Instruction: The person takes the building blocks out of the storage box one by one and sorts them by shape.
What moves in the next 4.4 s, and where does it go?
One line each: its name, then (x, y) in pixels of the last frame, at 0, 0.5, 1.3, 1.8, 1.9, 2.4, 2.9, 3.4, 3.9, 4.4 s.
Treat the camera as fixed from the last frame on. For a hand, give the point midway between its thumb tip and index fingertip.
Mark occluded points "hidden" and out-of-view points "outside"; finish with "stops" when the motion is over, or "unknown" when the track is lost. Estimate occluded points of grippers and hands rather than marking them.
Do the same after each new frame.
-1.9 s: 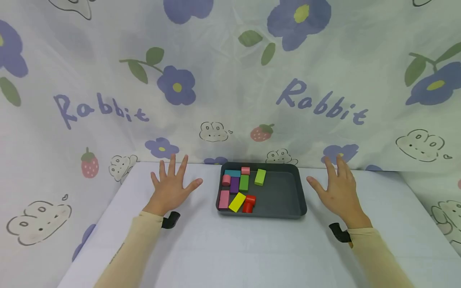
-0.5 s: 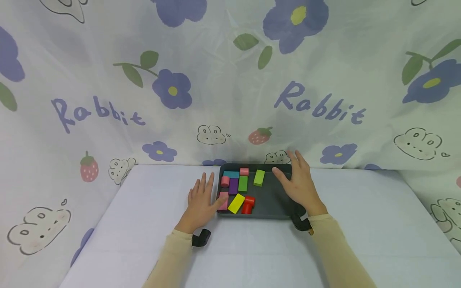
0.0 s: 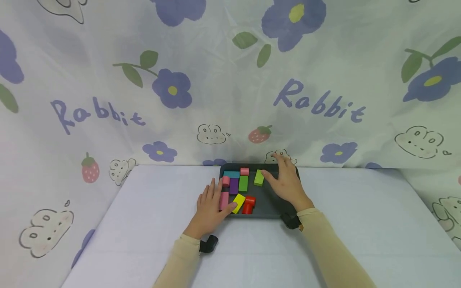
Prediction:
light green rectangular block: (259, 178) (259, 178) (259, 178) (259, 175) (259, 175) (257, 178) (259, 178) (262, 176) (268, 175) (274, 177)
right hand: (261, 163) (256, 164) (253, 168) (249, 175) (249, 175) (251, 179) (251, 179) (253, 176) (259, 176) (266, 177)

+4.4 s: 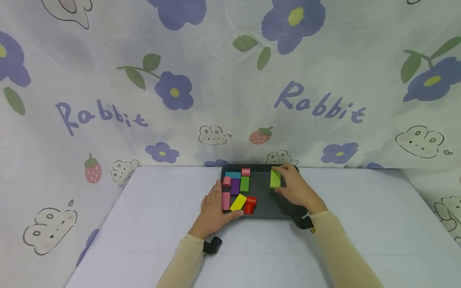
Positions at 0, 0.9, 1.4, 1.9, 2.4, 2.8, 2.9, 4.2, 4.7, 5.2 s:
light green rectangular block: (275, 178) (290, 180) (298, 177) (308, 175) (310, 177) (309, 180) stops
right hand: (268, 179) (283, 179) (292, 177) (300, 175) (303, 178) (302, 180) (302, 180) (303, 182) (303, 179) (299, 172)

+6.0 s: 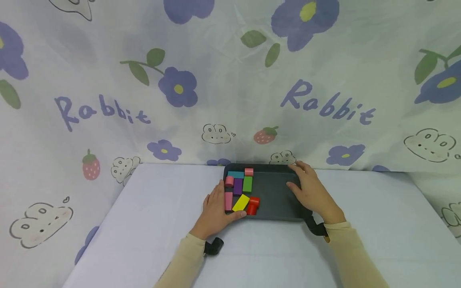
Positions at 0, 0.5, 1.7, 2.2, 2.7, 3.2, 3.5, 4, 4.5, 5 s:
right hand: (282, 175) (270, 171) (241, 173) (238, 178) (235, 183) (238, 186) (239, 186) (240, 186) stops

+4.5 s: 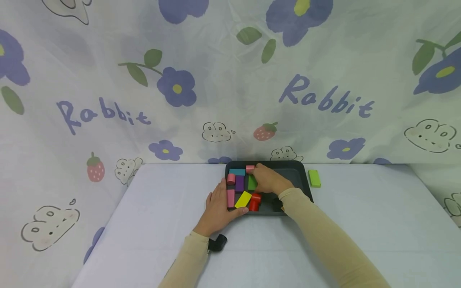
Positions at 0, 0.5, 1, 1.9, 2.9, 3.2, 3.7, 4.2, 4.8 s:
dark green rectangular block: (252, 182) (253, 182) (257, 179) (265, 177) (282, 177) (290, 177) (304, 178) (315, 177) (325, 177)
right hand: (242, 183) (244, 183) (248, 180) (256, 177) (275, 178) (283, 178) (298, 179) (309, 177) (319, 178)

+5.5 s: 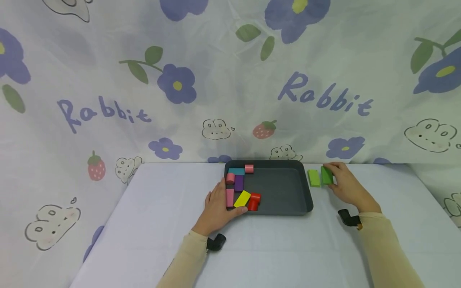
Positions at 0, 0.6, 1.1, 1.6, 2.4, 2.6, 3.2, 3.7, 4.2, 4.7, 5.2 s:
right hand: (321, 175) (322, 183) (321, 183) (319, 179) (318, 179) (318, 178) (310, 180) (292, 177) (272, 175) (254, 175) (241, 180)

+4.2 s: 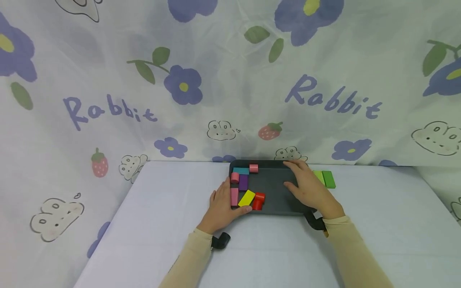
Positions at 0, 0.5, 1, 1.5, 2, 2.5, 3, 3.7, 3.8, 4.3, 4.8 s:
right hand: (278, 173) (261, 174) (247, 179) (238, 182) (233, 184) (232, 184) (233, 186) (235, 186) (235, 185) (236, 185) (239, 183)

